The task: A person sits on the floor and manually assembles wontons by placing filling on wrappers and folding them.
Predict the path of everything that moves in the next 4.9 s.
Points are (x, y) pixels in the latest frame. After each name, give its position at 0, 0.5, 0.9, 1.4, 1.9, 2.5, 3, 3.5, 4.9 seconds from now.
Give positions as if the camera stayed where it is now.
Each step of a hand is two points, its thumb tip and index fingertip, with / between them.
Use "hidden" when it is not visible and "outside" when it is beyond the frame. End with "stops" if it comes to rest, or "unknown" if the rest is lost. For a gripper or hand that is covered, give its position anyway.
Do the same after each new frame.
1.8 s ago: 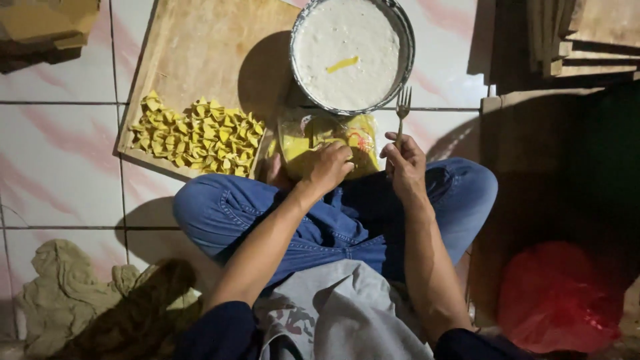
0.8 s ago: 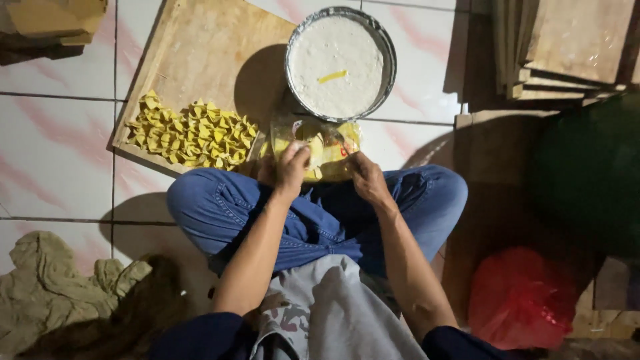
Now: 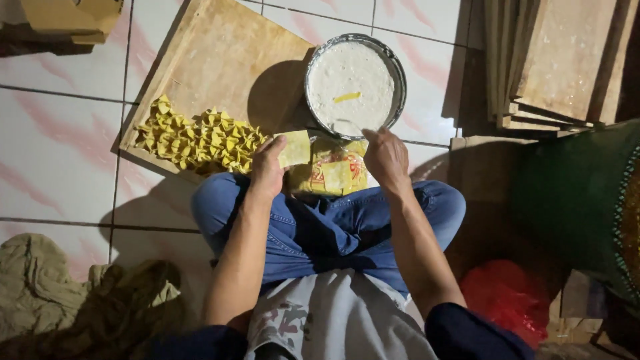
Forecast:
metal fork: (362, 130) (360, 131) (362, 127) (353, 127) (334, 155) (357, 126) (354, 131) (338, 150) (326, 161)
pale yellow wonton wrapper: (293, 148) (295, 146) (293, 144) (292, 148) (315, 143) (298, 142) (298, 147) (312, 143) (307, 139)
left hand: (293, 131)/(292, 137) (296, 127)/(287, 129) (293, 128)/(291, 137) (287, 130)/(289, 135) (298, 132)/(305, 131) (279, 130)/(287, 131) (281, 136)/(286, 138) (289, 135)/(297, 133) (291, 135)/(299, 127)
right hand: (374, 145)/(361, 136) (376, 144)/(362, 135) (381, 143)/(368, 136) (367, 134)/(359, 127) (345, 173)/(341, 161) (374, 137)/(361, 134) (366, 133)/(356, 128) (355, 170)/(352, 155) (342, 177)/(334, 169)

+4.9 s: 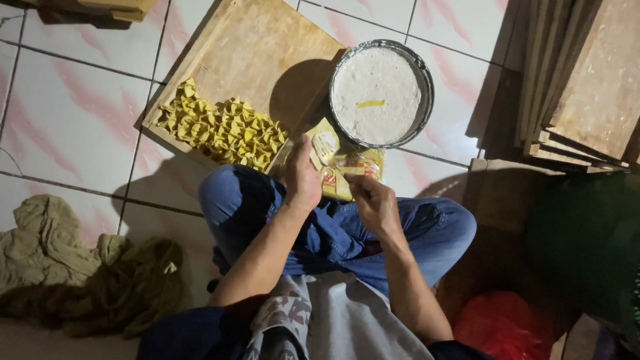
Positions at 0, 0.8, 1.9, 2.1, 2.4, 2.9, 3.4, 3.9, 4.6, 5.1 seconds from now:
metal fork: (338, 168) (353, 172) (348, 164) (356, 167) (354, 166) (365, 164) (380, 163) (338, 182) (386, 164) (398, 160)
pale yellow wonton wrapper: (323, 143) (324, 150) (320, 141) (316, 139) (322, 145) (327, 159) (322, 156) (321, 141) (340, 171) (349, 167)
left hand: (307, 137)/(316, 130) (302, 138)/(312, 135) (303, 132)/(311, 128) (296, 131)/(303, 128) (301, 133)/(310, 132) (334, 148)/(329, 167) (315, 144)/(318, 153) (297, 137)/(315, 128) (336, 153)/(338, 152) (346, 193)/(337, 170)
right hand: (352, 186)/(345, 177) (376, 184)/(365, 178) (365, 179)/(356, 172) (376, 184)/(369, 178) (377, 177)/(364, 168) (390, 167)/(381, 168) (400, 175)/(395, 168) (359, 199)/(351, 189) (355, 179)/(359, 171) (360, 175)/(370, 154)

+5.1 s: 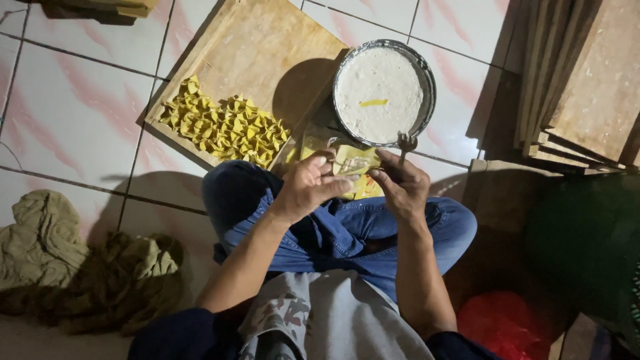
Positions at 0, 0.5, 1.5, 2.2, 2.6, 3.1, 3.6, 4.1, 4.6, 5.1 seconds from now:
metal fork: (403, 155) (393, 173) (381, 155) (356, 141) (377, 182) (377, 183) (376, 181) (394, 174) (405, 171) (396, 167)
pale yellow wonton wrapper: (355, 162) (358, 169) (350, 176) (296, 142) (209, 95) (220, 94) (223, 95) hidden hidden hidden
yellow wonton wrapper: (351, 179) (351, 179) (351, 179) (351, 179) (351, 179) (351, 179) (351, 179) (351, 179) (358, 174) (349, 160)
left hand: (353, 186)/(343, 164) (355, 172)/(352, 169) (345, 184)/(345, 178) (288, 145)/(299, 137) (213, 97)/(209, 95) (216, 101)/(218, 92) (216, 102)/(220, 95) (247, 93)/(251, 85) (359, 190)/(357, 179) (346, 151)/(348, 150)
right hand: (365, 170)/(375, 150) (360, 174)/(367, 172) (353, 182)/(365, 163) (343, 168)/(353, 147) (370, 204)/(371, 190) (367, 203)/(372, 192) (366, 202)/(371, 191) (384, 193)/(385, 186) (391, 190)/(394, 181) (396, 185)/(393, 172)

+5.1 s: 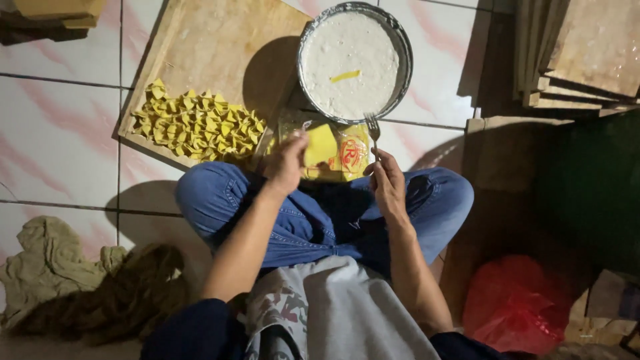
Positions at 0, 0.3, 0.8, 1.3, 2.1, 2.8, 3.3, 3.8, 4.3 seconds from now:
metal fork: (375, 143) (350, 110) (343, 111) (344, 114) (320, 133) (325, 138) (341, 145) stops
yellow wonton wrapper: (320, 145) (273, 115) (265, 115) (268, 117) (292, 120) (290, 124) (283, 128) (297, 147) (302, 143)
left hand: (313, 136)/(319, 134) (280, 120)/(270, 99) (266, 97)/(263, 111) (265, 97)/(265, 115) (271, 106)/(281, 106) (274, 107)/(281, 106) (275, 110)/(282, 117) (294, 128)/(293, 147) (293, 126)/(290, 141)
right hand: (377, 163)/(372, 149) (365, 128)/(354, 117) (362, 129)/(345, 118) (354, 126)/(346, 121) (338, 161)/(328, 145) (341, 150)/(334, 144) (361, 154)/(353, 149) (359, 151)/(352, 146) (357, 152)/(351, 151)

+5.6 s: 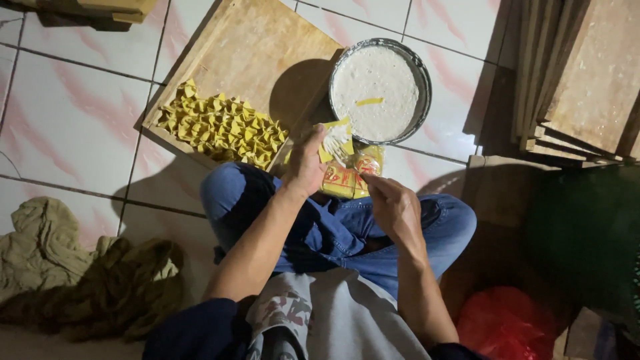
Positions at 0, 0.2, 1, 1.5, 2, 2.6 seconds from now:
metal fork: (352, 168) (355, 173) (385, 175) (396, 159) (422, 165) (405, 165)
yellow wonton wrapper: (335, 140) (333, 142) (331, 143) (353, 161) (364, 158) (367, 167)
left hand: (327, 121)/(331, 129) (317, 125)/(325, 130) (318, 123)/(322, 132) (345, 142)/(346, 147) (357, 176)/(350, 148) (364, 174)/(364, 167)
right hand: (368, 185)/(362, 176) (373, 187)/(366, 178) (391, 191)/(390, 190) (364, 170)/(367, 165) (378, 170)/(389, 157) (369, 173)/(380, 162)

